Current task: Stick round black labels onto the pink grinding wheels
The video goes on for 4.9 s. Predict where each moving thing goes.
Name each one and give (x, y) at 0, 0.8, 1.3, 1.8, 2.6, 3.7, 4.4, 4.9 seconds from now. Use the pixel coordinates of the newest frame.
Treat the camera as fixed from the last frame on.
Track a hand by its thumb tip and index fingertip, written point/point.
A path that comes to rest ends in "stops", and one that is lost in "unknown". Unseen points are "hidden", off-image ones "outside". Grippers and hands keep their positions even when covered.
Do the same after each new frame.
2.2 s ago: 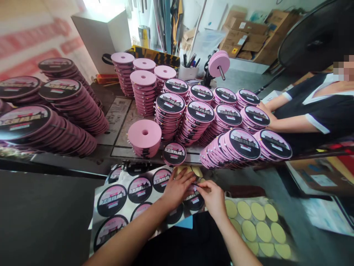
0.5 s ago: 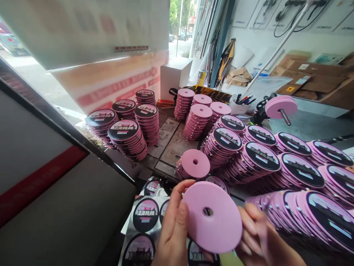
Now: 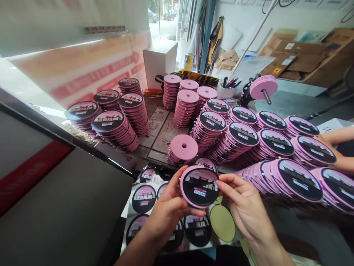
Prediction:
pink grinding wheel: (198, 187) (199, 186) (198, 186) (197, 184) (198, 185) (198, 186) (201, 183) (207, 165)
round black and pink label: (200, 187) (200, 187) (200, 188) (199, 184) (199, 186) (198, 187) (201, 183) (207, 163)
left hand: (189, 206)/(188, 168) (196, 203)/(189, 168) (198, 201)/(188, 169) (198, 198)/(189, 168) (195, 208)/(188, 168) (197, 199)/(189, 169) (193, 184)/(184, 168) (187, 199)/(198, 188)
right hand: (217, 181)/(218, 179) (216, 183)/(217, 181) (215, 183)/(217, 182) (213, 182)/(214, 183) (214, 181)/(215, 179) (213, 182)/(215, 181) (214, 175)/(213, 171) (219, 167)/(221, 162)

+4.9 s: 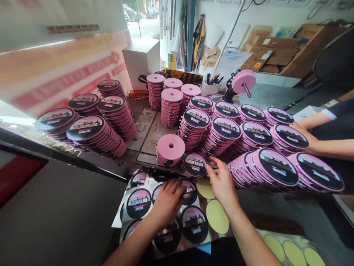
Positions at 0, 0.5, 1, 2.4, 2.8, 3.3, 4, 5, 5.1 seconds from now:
pink grinding wheel: (171, 146) (171, 146) (171, 146) (170, 173) (187, 187) (191, 194) (191, 188) stops
round black and pink label: (195, 224) (195, 224) (217, 216) (164, 166) (183, 169) (189, 189) (192, 191) (189, 188) (190, 187)
glossy label backing sheet: (177, 211) (192, 208) (195, 205) (189, 211) stops
left hand: (180, 200)/(190, 187) (216, 222)/(218, 192) (214, 215)/(219, 200) (168, 173)/(166, 154) (191, 195)/(179, 168) (183, 198)/(179, 171) (186, 206)/(179, 173) (187, 202)/(177, 173) (187, 202)/(177, 174)
right hand: (207, 164)/(209, 159) (215, 209)/(215, 194) (218, 209)/(216, 204) (185, 160)/(188, 155) (195, 170)/(198, 165) (204, 185)/(207, 181) (206, 187)/(208, 183) (203, 185)/(206, 182) (202, 183)/(204, 182)

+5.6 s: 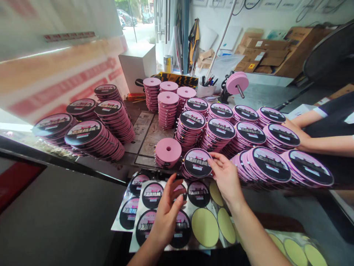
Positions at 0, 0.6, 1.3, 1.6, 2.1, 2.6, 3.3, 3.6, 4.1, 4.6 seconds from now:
pink grinding wheel: (168, 149) (168, 149) (168, 149) (168, 149) (165, 153) (174, 181) (178, 184) stops
round black and pink label: (199, 194) (199, 194) (206, 196) (199, 212) (168, 150) (175, 182) (178, 185) stops
glossy label backing sheet: (189, 210) (193, 208) (199, 214) (190, 217) (177, 213) stops
left hand: (179, 193)/(175, 175) (202, 204)/(208, 188) (205, 209)/(204, 185) (192, 216)/(194, 183) (156, 161)/(153, 149) (166, 191)/(157, 169) (172, 203)/(163, 173) (171, 201)/(164, 173) stops
right hand: (207, 161)/(208, 158) (214, 190)/(212, 186) (213, 188)/(210, 192) (213, 209)/(208, 208) (177, 147)/(181, 145) (184, 178)/(188, 175) (188, 182)/(191, 178) stops

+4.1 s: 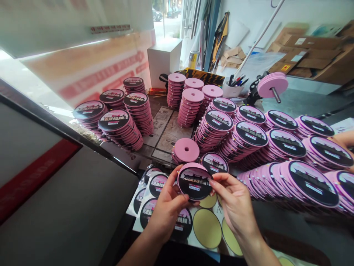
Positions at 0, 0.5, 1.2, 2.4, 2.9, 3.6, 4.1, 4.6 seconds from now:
pink grinding wheel: (194, 181) (194, 180) (218, 165) (216, 161) stops
pink grinding wheel: (187, 149) (187, 149) (187, 149) (187, 149) (187, 149) (187, 149) (186, 149) (188, 157)
round black and pink label: (195, 183) (194, 182) (218, 164) (216, 161) stops
round black and pink label: (184, 190) (184, 190) (184, 190) (184, 190) (222, 197) (218, 207) (209, 165) (197, 158)
glossy label backing sheet: (195, 209) (195, 209) (195, 209) (233, 220) (235, 218) (229, 220) (212, 216) (212, 216)
left hand: (192, 194)/(183, 168) (192, 193)/(184, 167) (199, 198)/(193, 171) (216, 210)/(220, 187) (219, 206)/(221, 185) (204, 218)/(204, 184) (181, 155)/(171, 145) (189, 166)/(178, 147)
right hand: (210, 181)/(213, 178) (209, 181)/(212, 178) (232, 163)/(232, 161) (224, 197)/(224, 189) (226, 194)/(222, 190) (226, 213)/(219, 213) (223, 166)/(228, 162) (213, 160)/(216, 156)

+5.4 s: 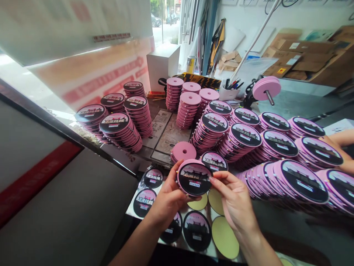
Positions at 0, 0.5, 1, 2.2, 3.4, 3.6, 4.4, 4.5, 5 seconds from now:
pink grinding wheel: (194, 177) (194, 177) (194, 177) (217, 161) stops
round black and pink label: (195, 179) (195, 179) (194, 178) (217, 160) stops
round black and pink label: (196, 231) (196, 231) (196, 231) (196, 231) (196, 231) (225, 222) (229, 227) (228, 205) (212, 193)
glossy label backing sheet: (210, 216) (210, 216) (210, 216) (210, 216) (231, 212) (231, 212) (223, 211) (221, 214) (221, 214)
left hand: (189, 199)/(184, 162) (191, 192)/(184, 161) (192, 192)/(183, 161) (179, 188)/(185, 178) (221, 224)/(226, 207) (219, 224)/(226, 208) (205, 196)/(210, 194) (192, 179)/(193, 173) (185, 159)/(179, 150)

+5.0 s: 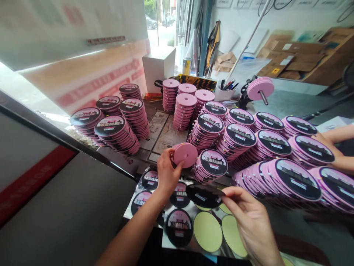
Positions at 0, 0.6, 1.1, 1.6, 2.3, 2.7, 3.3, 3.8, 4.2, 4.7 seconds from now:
pink grinding wheel: (185, 155) (191, 182) (196, 189) (196, 188) (195, 188) (195, 188) (214, 159) stops
round black and pink label: (206, 195) (196, 184) (198, 191) (197, 191) (196, 190) (196, 188) (214, 158) stops
left hand: (181, 161)/(175, 152) (186, 193)/(184, 167) (193, 212)/(190, 170) (193, 208)/(189, 170) (192, 204)/(187, 169) (194, 203)/(189, 169) (177, 185)/(180, 174) (180, 186)/(180, 182) (184, 188)/(181, 187) (184, 189)/(180, 187)
right hand: (223, 195)/(224, 193) (212, 181)/(215, 178) (211, 187)/(214, 183) (210, 187)/(213, 183) (209, 185)/(212, 183) (208, 183)/(211, 184) (227, 153)/(227, 154) (199, 193)/(195, 191) (190, 191)/(191, 187) (190, 191)/(189, 188)

